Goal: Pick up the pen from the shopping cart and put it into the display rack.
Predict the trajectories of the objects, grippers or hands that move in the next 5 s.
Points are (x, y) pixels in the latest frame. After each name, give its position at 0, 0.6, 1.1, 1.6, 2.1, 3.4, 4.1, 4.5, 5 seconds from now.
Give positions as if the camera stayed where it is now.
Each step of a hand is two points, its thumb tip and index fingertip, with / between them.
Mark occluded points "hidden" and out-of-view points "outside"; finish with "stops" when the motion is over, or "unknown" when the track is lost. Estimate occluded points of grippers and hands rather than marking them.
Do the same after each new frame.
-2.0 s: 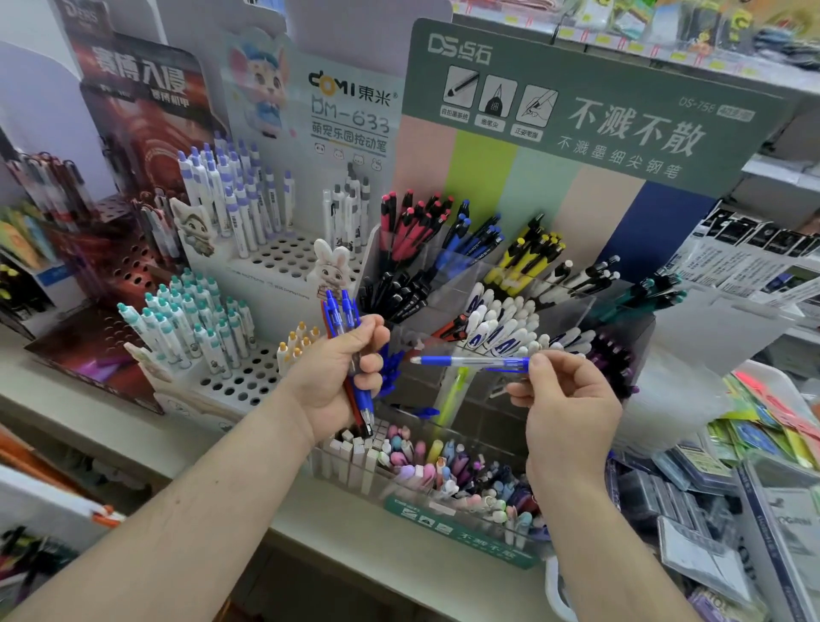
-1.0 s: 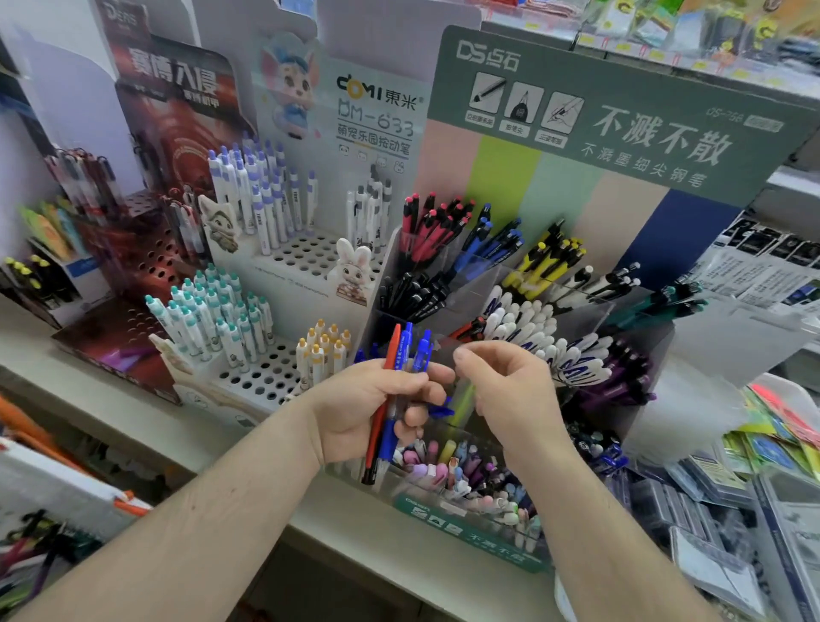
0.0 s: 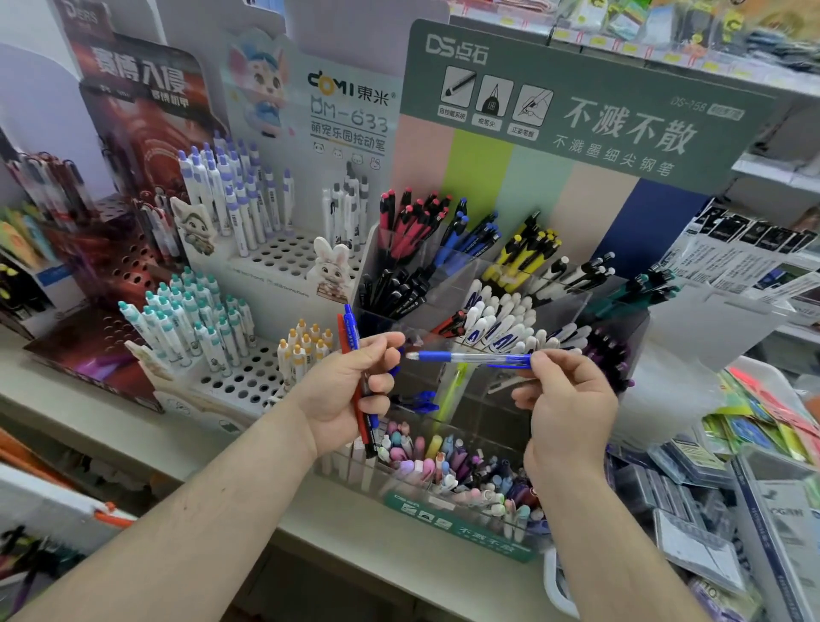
blue and clear pen: (360, 372) (354, 375) (384, 395) (431, 392) (445, 358) hidden hidden hidden hidden
red pen with black end: (356, 385) (343, 390) (360, 412) (375, 418) (363, 388) (361, 358) (435, 323) (465, 306) (458, 297)
left hand: (390, 343)/(404, 341) (378, 353)/(396, 353) (408, 389)/(433, 387) (421, 373)/(447, 396) (388, 339)/(409, 343) (366, 307)/(377, 321) (359, 297)/(376, 302) (386, 307)/(397, 292) (358, 303)/(375, 294)
right hand: (535, 357)/(533, 356) (417, 379)/(418, 382) (426, 352)/(426, 342) (471, 346)/(474, 341) (508, 365)/(506, 363) (389, 375)/(370, 412) (481, 325)/(497, 327) (542, 302)/(542, 288) (489, 271)/(487, 264)

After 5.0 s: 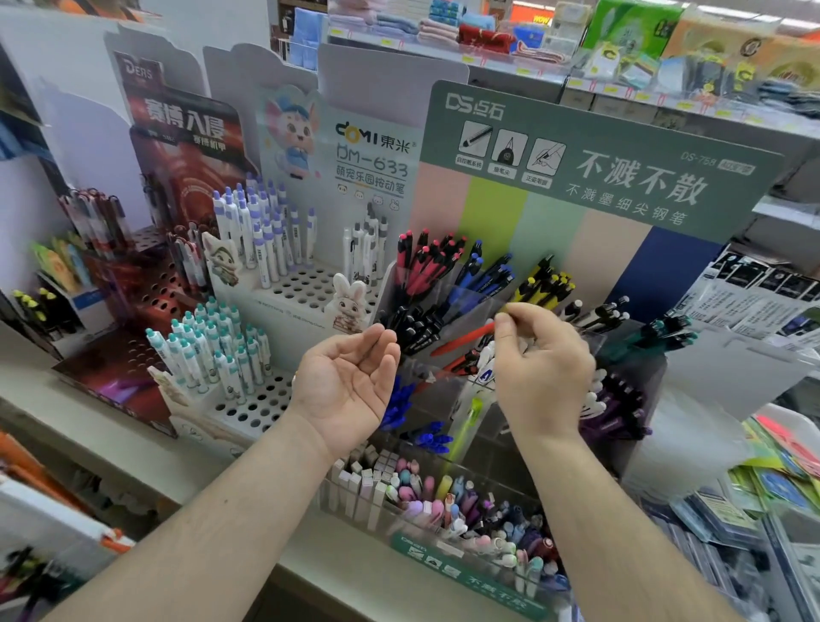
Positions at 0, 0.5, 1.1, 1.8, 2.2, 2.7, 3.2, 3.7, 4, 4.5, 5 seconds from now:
left hand: (374, 339)/(390, 331) (384, 353)/(407, 345) (167, 507)/(204, 480) outside outside outside outside outside outside outside outside
right hand: (503, 313)/(501, 305) (443, 337)/(453, 321) (173, 487)/(176, 486) outside outside outside outside outside outside outside (46, 587)/outside

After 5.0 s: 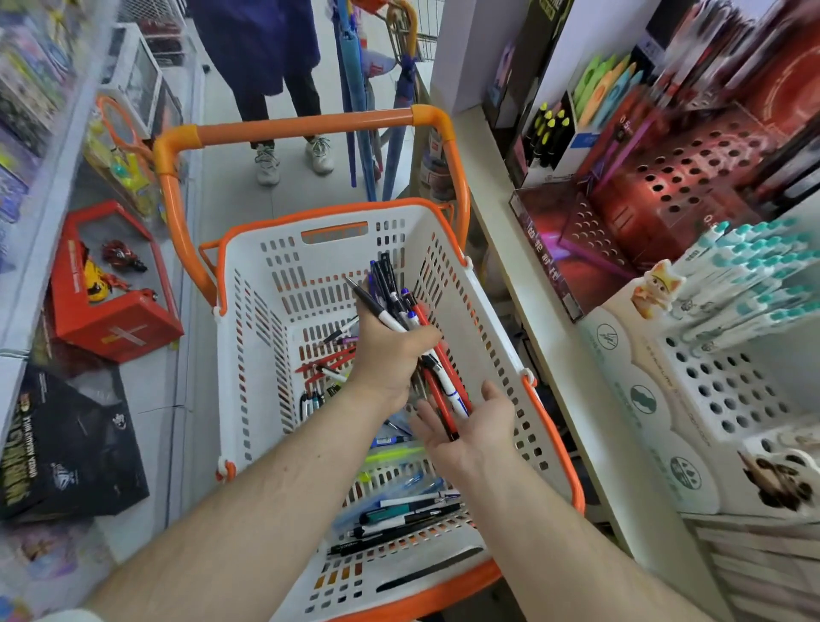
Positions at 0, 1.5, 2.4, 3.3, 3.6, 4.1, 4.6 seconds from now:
bunch of assorted pens: (410, 336) (494, 383) outside outside outside outside outside
slim black pen: hidden (665, 346) outside hidden outside hidden hidden
red pen with black end: hidden (516, 358) outside outside outside outside outside
white pen with blue-striped clip: hidden (493, 391) outside outside outside outside outside
left hand: (441, 330)/(416, 292) (537, 404)/(539, 377) outside outside outside outside outside
right hand: (477, 378)/(437, 390) (737, 331)/(757, 317) outside unknown

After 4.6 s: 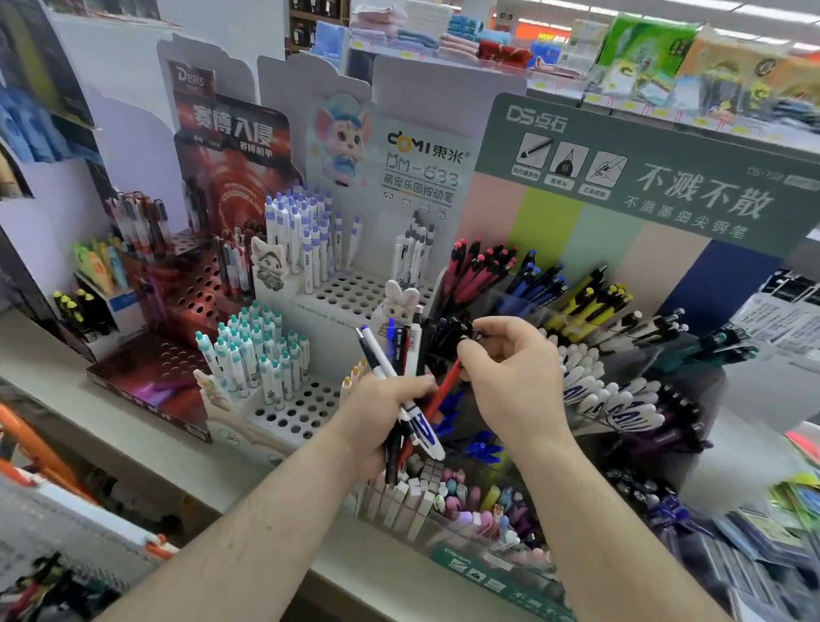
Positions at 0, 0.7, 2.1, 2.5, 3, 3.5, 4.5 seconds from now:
bunch of assorted pens: (400, 395) (424, 398) (440, 407) (434, 400) (420, 386) (412, 358) (391, 358)
red pen with black end: (438, 398) (516, 385) hidden hidden hidden hidden hidden
black pen: hidden hidden hidden (500, 390) (506, 380) (489, 358) hidden
white pen with black grip: hidden hidden (463, 369) (448, 365) (428, 352) (407, 315) (410, 325)
white pen with blue-striped clip: (402, 392) (422, 396) (446, 410) (438, 400) (420, 385) (416, 366) (398, 356)
left hand: (435, 381)/(438, 393) (456, 376)/(452, 380) (479, 407)/(486, 405) (470, 393)/(471, 389) (457, 372)/(455, 372) (451, 330)/(442, 326) (424, 341)/(420, 352)
right hand: (462, 341)/(466, 324) (581, 391)/(579, 383) (466, 364)/(479, 352) (517, 357)/(525, 335) (556, 359)/(572, 354) (542, 359)/(542, 359) (463, 292)/(450, 302)

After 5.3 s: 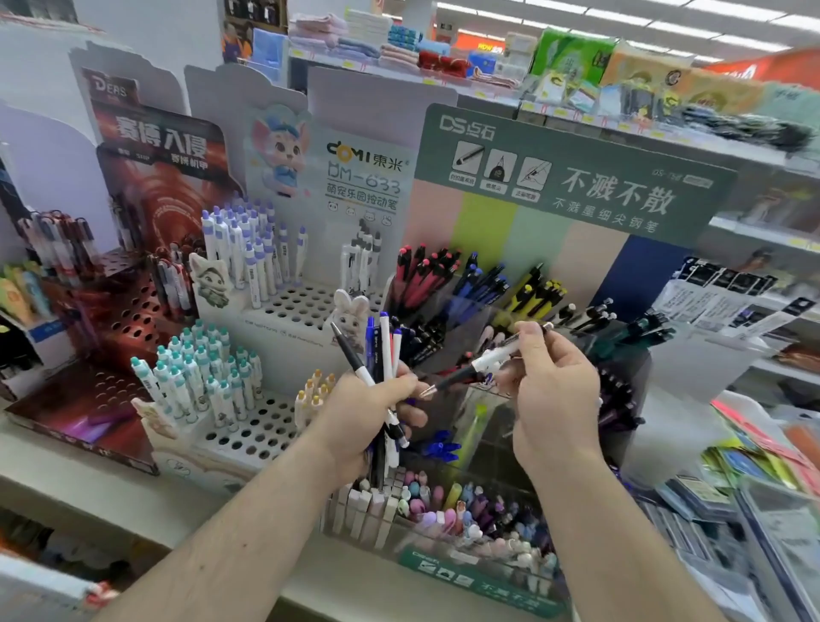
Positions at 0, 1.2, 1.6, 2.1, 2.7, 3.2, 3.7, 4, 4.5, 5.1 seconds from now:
bunch of assorted pens: (382, 390) (476, 360) (480, 351) (482, 360) (488, 397) (449, 387) (423, 387) (448, 395) (454, 395) (457, 406)
white pen with black grip: (484, 364) (678, 292) (574, 309) (563, 325) hidden hidden hidden hidden hidden hidden
white pen with blue-striped clip: (388, 382) (476, 346) (482, 338) (487, 349) (509, 396) (529, 446) (515, 374) (607, 357) (573, 384) hidden
white pen with blue-striped clip: hidden (489, 346) (495, 338) (500, 343) (483, 362) (468, 379) (440, 371) (466, 390) (473, 390) (476, 395)
red pen with black end: hidden hidden hidden hidden (507, 377) (458, 385) (432, 383) (458, 397) (464, 400) (465, 413)
left hand: (419, 378)/(413, 378) (519, 348)/(510, 337) (517, 338)/(513, 329) (521, 354)/(520, 346) (525, 376)/(526, 406) (484, 357)/(486, 381) (458, 362)/(455, 368) (486, 382)/(488, 374) (491, 387)/(498, 376) (493, 400)/(507, 395)
right hand: (527, 326)/(508, 343) (746, 297)/(759, 272) (613, 280)/(603, 264) (596, 293)/(580, 292) (526, 341)/(518, 346) (475, 392)/(487, 333) (574, 368)/(566, 374) (698, 352)/(692, 338) (599, 348)/(610, 335) (538, 350)/(527, 351)

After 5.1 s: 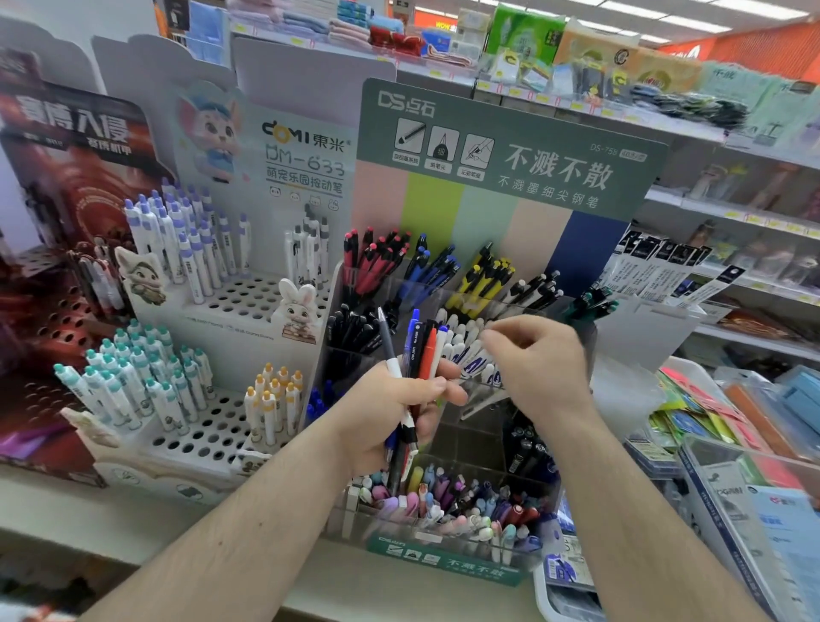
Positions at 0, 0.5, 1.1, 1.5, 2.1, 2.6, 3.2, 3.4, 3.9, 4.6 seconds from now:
bunch of assorted pens: (410, 391) (372, 385) (326, 360) (367, 362) (419, 367) (419, 379) (408, 389) (378, 381) (353, 383) (319, 385)
white pen with blue-striped clip: (428, 378) (460, 369) (427, 342) (470, 347) (577, 331) hidden hidden hidden hidden hidden
red pen with black end: (418, 398) (385, 381) (341, 352) (383, 360) (432, 367) (433, 386) (442, 405) (464, 387) (420, 370) (423, 345)
left hand: (445, 383)/(458, 377) (413, 356)/(427, 365) (361, 329)/(372, 328) (400, 346)/(417, 339) (450, 341)/(467, 341) (451, 373)/(467, 358) (444, 364)/(468, 378) (408, 351)/(431, 379) (389, 355)/(407, 364) (348, 351)/(361, 343)
right hand: (488, 330)/(477, 331) (476, 316)/(461, 329) (481, 321)/(473, 354) (529, 334)/(517, 343) (613, 322)/(630, 313) (516, 329)/(509, 335) (461, 341)/(451, 360) (480, 322)/(460, 327) (414, 368)/(407, 327) (481, 337)/(478, 330)

